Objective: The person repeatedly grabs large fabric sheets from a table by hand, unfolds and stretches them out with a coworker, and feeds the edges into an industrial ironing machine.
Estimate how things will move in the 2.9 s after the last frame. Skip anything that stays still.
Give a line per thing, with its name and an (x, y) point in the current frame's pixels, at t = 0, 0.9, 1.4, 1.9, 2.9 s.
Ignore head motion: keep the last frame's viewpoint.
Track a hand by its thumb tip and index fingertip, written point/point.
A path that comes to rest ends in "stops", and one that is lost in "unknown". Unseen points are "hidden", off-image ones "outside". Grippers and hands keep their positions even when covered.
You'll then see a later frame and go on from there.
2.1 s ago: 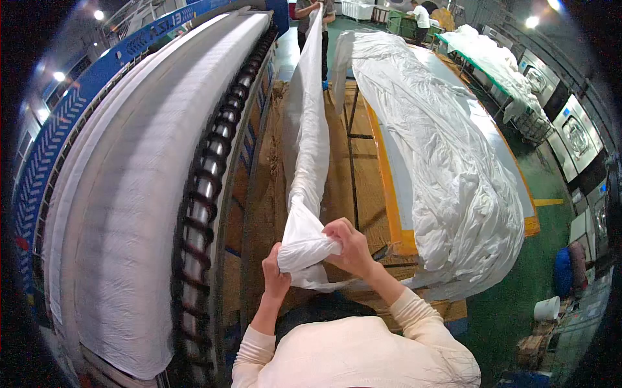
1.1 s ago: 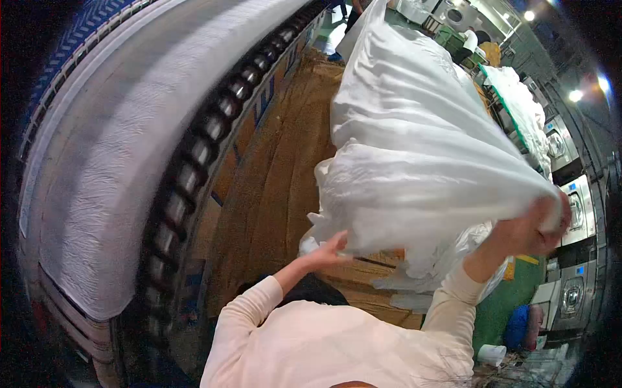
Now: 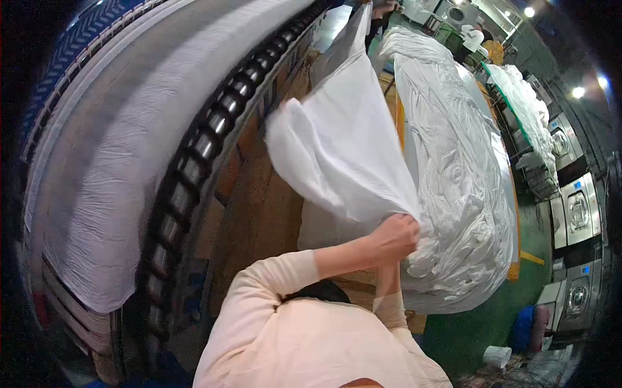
white fabric sheet: (350, 150) (367, 160) (335, 161) (338, 162) (341, 165)
left hand: (410, 246)/(415, 234) (271, 258)/(281, 262) (319, 252)/(323, 243) (263, 268)/(268, 267) (307, 262)/(295, 267)
right hand: (398, 211)/(390, 199) (438, 225)/(433, 212) (313, 254)/(318, 236) (326, 262)/(327, 245) (313, 283)/(314, 274)

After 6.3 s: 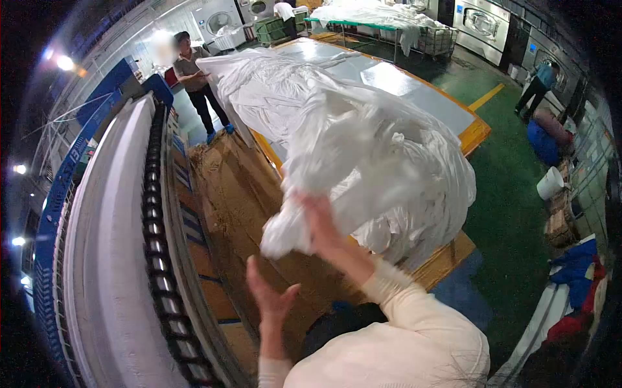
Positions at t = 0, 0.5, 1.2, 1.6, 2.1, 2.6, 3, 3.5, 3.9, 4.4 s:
white fabric sheet: hidden hidden hidden hidden hidden (357, 83) (357, 83) (373, 79) (266, 17) (219, 122)
white fabric sheet: (326, 150) (338, 179) (343, 156) (329, 131) (331, 137) (350, 124) stops
left hand: (294, 282)/(260, 260) (349, 280)/(339, 272) (364, 243)/(363, 237) (357, 252)/(357, 244) (280, 224)/(283, 226) (281, 96)/(283, 98) (361, 80)/(362, 76) (371, 69)/(367, 70) (243, 13)/(244, 13) (186, 188)/(190, 184)
right hand: (297, 197)/(298, 189) (412, 127)/(413, 127) (454, 122)/(461, 123) (338, 187)/(336, 170) (358, 180)/(365, 176) (400, 117)/(404, 111) (388, 117)/(397, 119) (391, 121)/(397, 123) (389, 121)/(395, 121) (386, 120)/(392, 121)

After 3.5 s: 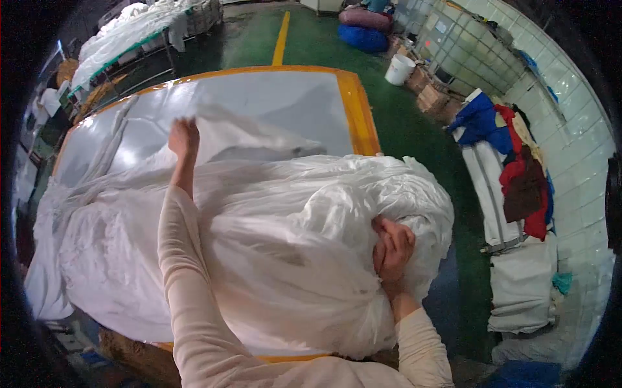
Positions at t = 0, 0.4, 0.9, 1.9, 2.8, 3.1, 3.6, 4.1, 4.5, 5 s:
white fabric sheet: (219, 138) hidden outside outside outside outside outside outside outside outside
right hand: (381, 240)/(380, 228) (385, 245)/(383, 232) (386, 252)/(385, 240) outside outside outside outside outside outside outside

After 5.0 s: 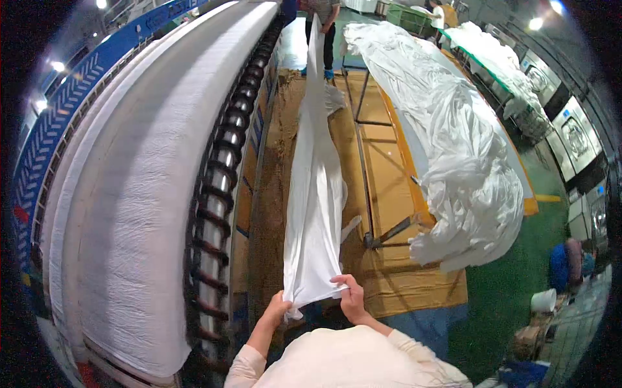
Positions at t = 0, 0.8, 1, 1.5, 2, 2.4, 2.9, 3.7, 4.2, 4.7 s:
white fabric sheet: (314, 184) (331, 188) (343, 181) (368, 164) (363, 172) (345, 186) (303, 230) (228, 204) (231, 143) (239, 84)
left hand: (293, 303)/(295, 295) (278, 303)/(280, 300) (290, 303)/(293, 300) (413, 257)/(410, 255) (363, 273)/(368, 267) (316, 275)/(319, 277) (190, 379)/(185, 372) (117, 364)/(119, 368) unknown
right hand: (347, 288)/(337, 281) (391, 272)/(383, 263) (402, 260)/(397, 252) (364, 285)/(359, 274) (378, 270)/(377, 266) (336, 287)/(337, 279) (294, 345)/(285, 330) (260, 369)/(258, 362) unknown

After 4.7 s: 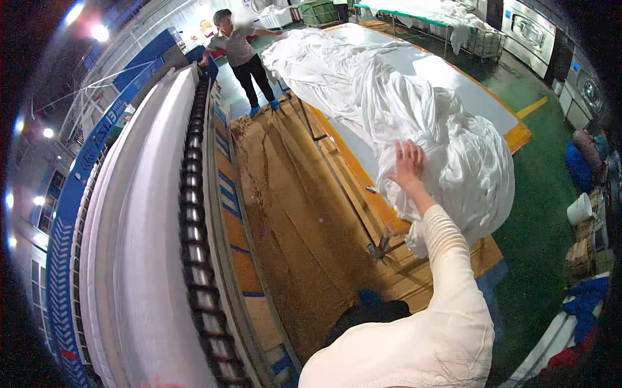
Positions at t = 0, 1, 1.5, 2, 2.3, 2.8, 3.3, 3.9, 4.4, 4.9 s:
white fabric sheet: (394, 116) (359, 145) (244, 197) (260, 201) (267, 198) (262, 233) (222, 225) (228, 211) (247, 232) (228, 228)

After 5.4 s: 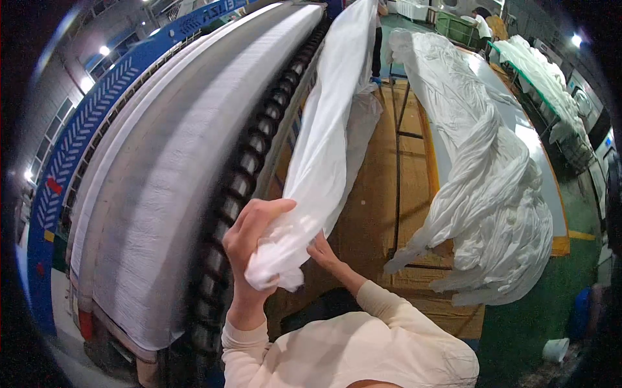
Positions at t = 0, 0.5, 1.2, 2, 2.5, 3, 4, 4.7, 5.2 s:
white fabric sheet: (326, 145) (329, 162) (384, 194) (347, 182) (349, 199) (262, 206) (290, 111) (288, 76) hidden
white fabric sheet: hidden hidden hidden (466, 169) (466, 169) (466, 169) (466, 169) (481, 130) (386, 173)
left hand: (286, 257)/(281, 208) (295, 247)/(274, 222) (298, 282)/(302, 281) (316, 225)/(321, 204) (308, 281)/(309, 282) (160, 274)/(163, 278) (109, 251)/(98, 251) (380, 227)/(363, 190) (335, 223)/(331, 209)
right hand: (306, 251)/(315, 220) (407, 219)/(402, 211) (547, 265)/(547, 242) (332, 264)/(347, 243) (395, 270)/(405, 255) (284, 297)/(280, 288) (424, 219)/(437, 206) (467, 171)/(468, 169) (377, 218)/(382, 201)

